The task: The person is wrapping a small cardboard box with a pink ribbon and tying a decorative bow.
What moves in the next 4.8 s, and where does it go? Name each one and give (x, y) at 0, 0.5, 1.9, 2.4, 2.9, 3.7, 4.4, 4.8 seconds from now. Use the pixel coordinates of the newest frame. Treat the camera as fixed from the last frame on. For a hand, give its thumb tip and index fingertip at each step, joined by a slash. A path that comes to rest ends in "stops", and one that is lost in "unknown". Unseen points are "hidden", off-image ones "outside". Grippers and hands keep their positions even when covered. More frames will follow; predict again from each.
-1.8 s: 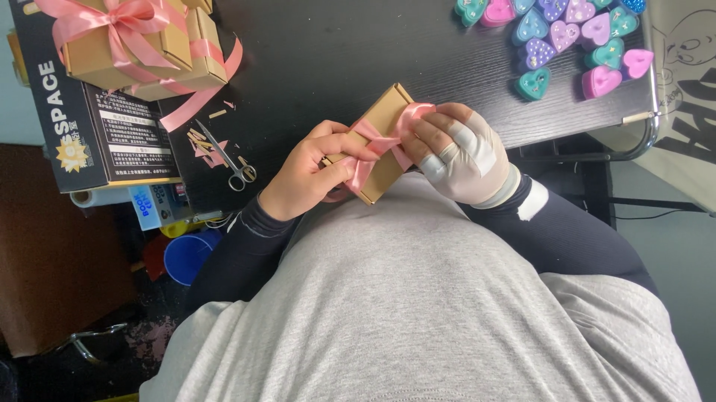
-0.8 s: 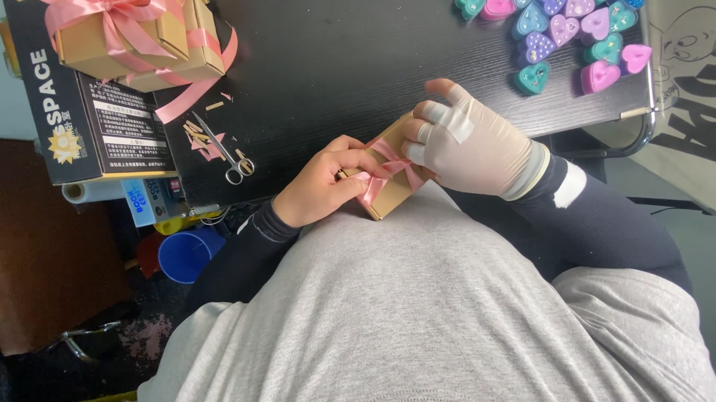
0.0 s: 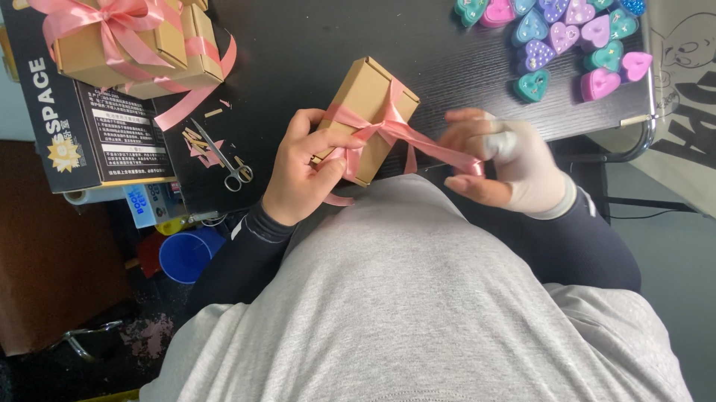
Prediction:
small cardboard box: (366, 121) (327, 113) (343, 128) (357, 132) (370, 133) (388, 125) (388, 131) (380, 126)
pink satin ribbon: (389, 128) (369, 99) (385, 109) (392, 127) (397, 115) (405, 122) (397, 131) (387, 123)
left hand: (335, 158)/(356, 143) (304, 151)/(319, 137) (319, 168)/(334, 155) (335, 162)/(351, 152) (346, 161)/(362, 150) (343, 137)/(316, 156) (326, 127)/(321, 151) (312, 116)/(311, 138)
right hand: (452, 186)/(468, 175) (553, 120)/(573, 104) (451, 108)/(459, 13) (397, 123)/(432, 125) (419, 86)/(433, 109) (447, 87)/(450, 106) (446, 113)/(459, 124) (436, 114)/(424, 97)

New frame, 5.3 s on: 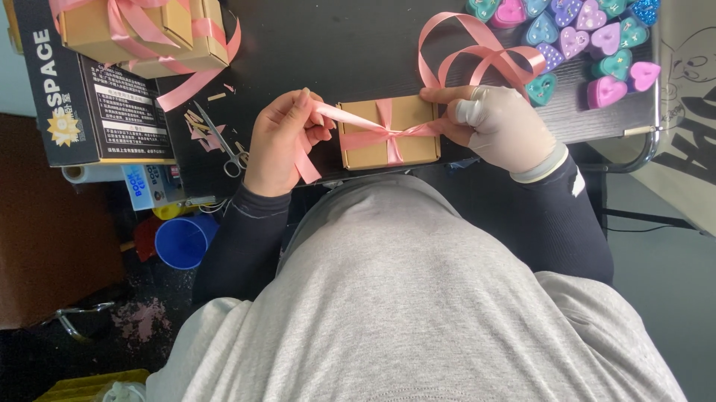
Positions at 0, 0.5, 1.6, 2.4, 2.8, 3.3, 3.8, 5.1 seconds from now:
small cardboard box: (388, 133) (389, 133) (401, 126) (405, 136) stops
pink satin ribbon: (395, 133) (397, 133) (407, 129) (412, 125) (412, 124) (411, 122) stops
left hand: (304, 94)/(316, 115) (362, 151)/(347, 92) (354, 141)/(374, 119) (364, 139)/(379, 135) (365, 132)/(371, 121) (371, 131)/(361, 122) (365, 152)/(353, 153) (394, 136)/(394, 100)
right hand: (443, 122)/(440, 114) (438, 127)/(443, 120) (458, 119)/(489, 125) (431, 93)/(426, 106) (415, 99)/(410, 115) (413, 96)/(408, 113) (411, 95)/(404, 112) (412, 91)/(405, 107)

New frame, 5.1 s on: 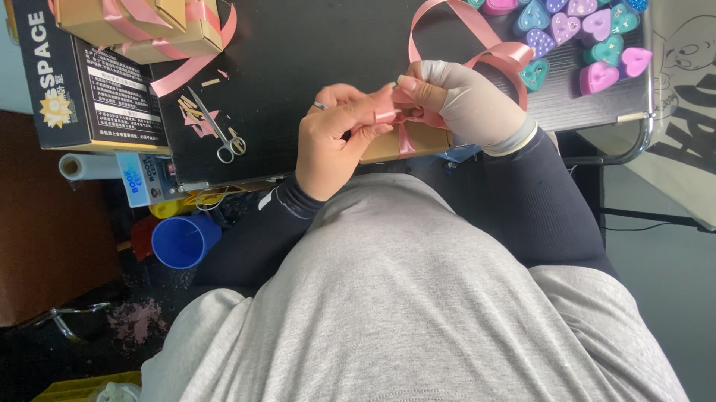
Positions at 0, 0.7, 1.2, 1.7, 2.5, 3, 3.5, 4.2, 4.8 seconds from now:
left hand: (391, 129)/(390, 92) (397, 125)/(386, 73) (385, 120)/(362, 64) (382, 131)/(378, 81) (387, 124)/(360, 119) (362, 119)/(355, 120) (373, 132)/(359, 120) (393, 165)/(390, 158) (396, 137)/(400, 122)
right hand: (409, 82)/(402, 99) (415, 75)/(399, 91) (408, 83)/(398, 101) (415, 72)/(401, 83) (410, 77)/(396, 88) (409, 83)/(395, 93) (386, 131)/(399, 104) (394, 125)/(403, 103) (399, 122)/(404, 106)

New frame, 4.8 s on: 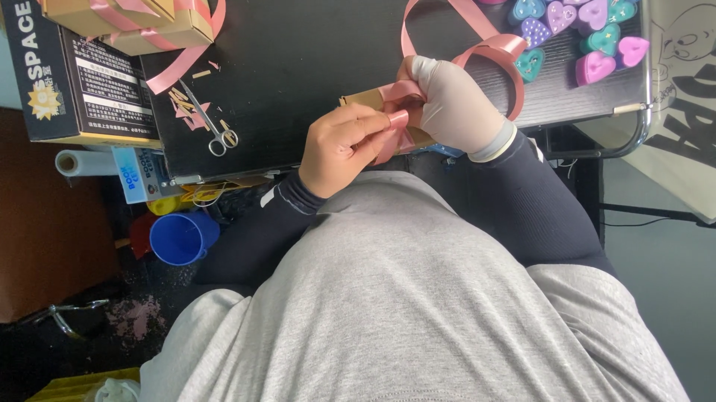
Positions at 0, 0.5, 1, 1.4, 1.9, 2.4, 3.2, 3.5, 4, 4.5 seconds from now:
left hand: (393, 133)/(397, 118) (414, 159)/(388, 109) (396, 141)/(393, 143) (378, 135)/(376, 111) (356, 175)/(390, 155) (402, 142)/(379, 125) (391, 136)/(393, 127) (386, 127)/(387, 114) (392, 136)/(396, 128) (404, 134)/(393, 78)
right hand: (396, 118)/(401, 102) (383, 115)/(403, 102) (387, 139)/(402, 104) (401, 102)/(405, 91) (392, 126)/(406, 108) (395, 125)/(402, 111) (402, 115)/(396, 108) (396, 122)/(404, 105) (426, 59)/(420, 83) (409, 56)/(426, 78)

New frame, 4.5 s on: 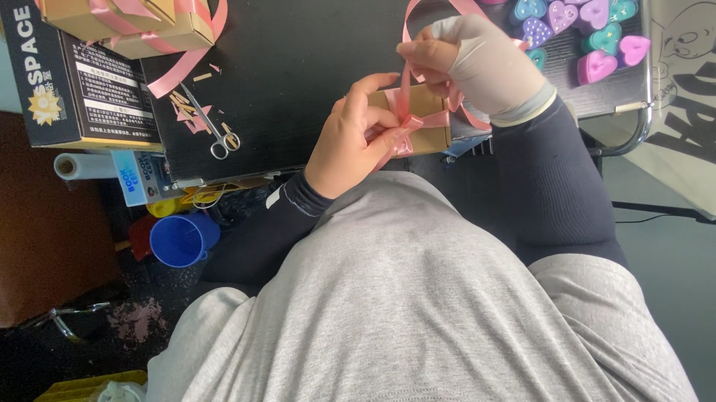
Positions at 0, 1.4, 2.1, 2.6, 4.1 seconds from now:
pink satin ribbon: (406, 115) (413, 120) (415, 123) (433, 89) (409, 125)
left hand: (404, 132)/(392, 75) (406, 133)/(388, 66) (418, 144)/(396, 63) (411, 137)/(421, 116) (399, 125)/(413, 122)
right hand: (407, 53)/(425, 75) (438, 109)/(433, 95) (422, 89)/(404, 95) (396, 154)/(396, 168) (414, 138)/(441, 127)

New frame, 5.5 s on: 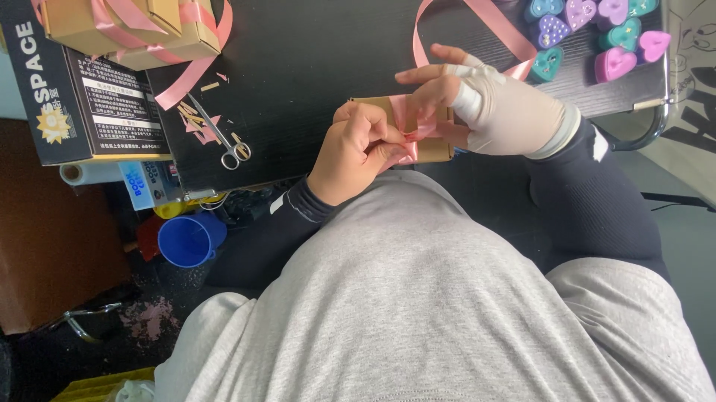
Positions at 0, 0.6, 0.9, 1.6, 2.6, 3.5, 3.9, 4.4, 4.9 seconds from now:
small cardboard box: (401, 130) (401, 130) (401, 130) (401, 130) (400, 120) (397, 115) (392, 117) (402, 125) (402, 125)
left hand: (411, 149)/(387, 129) (414, 155)/(390, 142) (413, 157)/(389, 140) (416, 151)/(382, 73) (401, 134)/(413, 119) (405, 129)/(409, 125) (403, 131)/(409, 130) (407, 133)/(404, 106) (396, 130)/(389, 109)
right hand: (428, 139)/(425, 109) (436, 136)/(435, 106) (439, 121)/(433, 108) (383, 128)/(391, 92) (404, 173)/(432, 136) (402, 139)/(437, 114) (399, 133)/(438, 111) (387, 144)/(438, 104) (409, 144)/(420, 125)

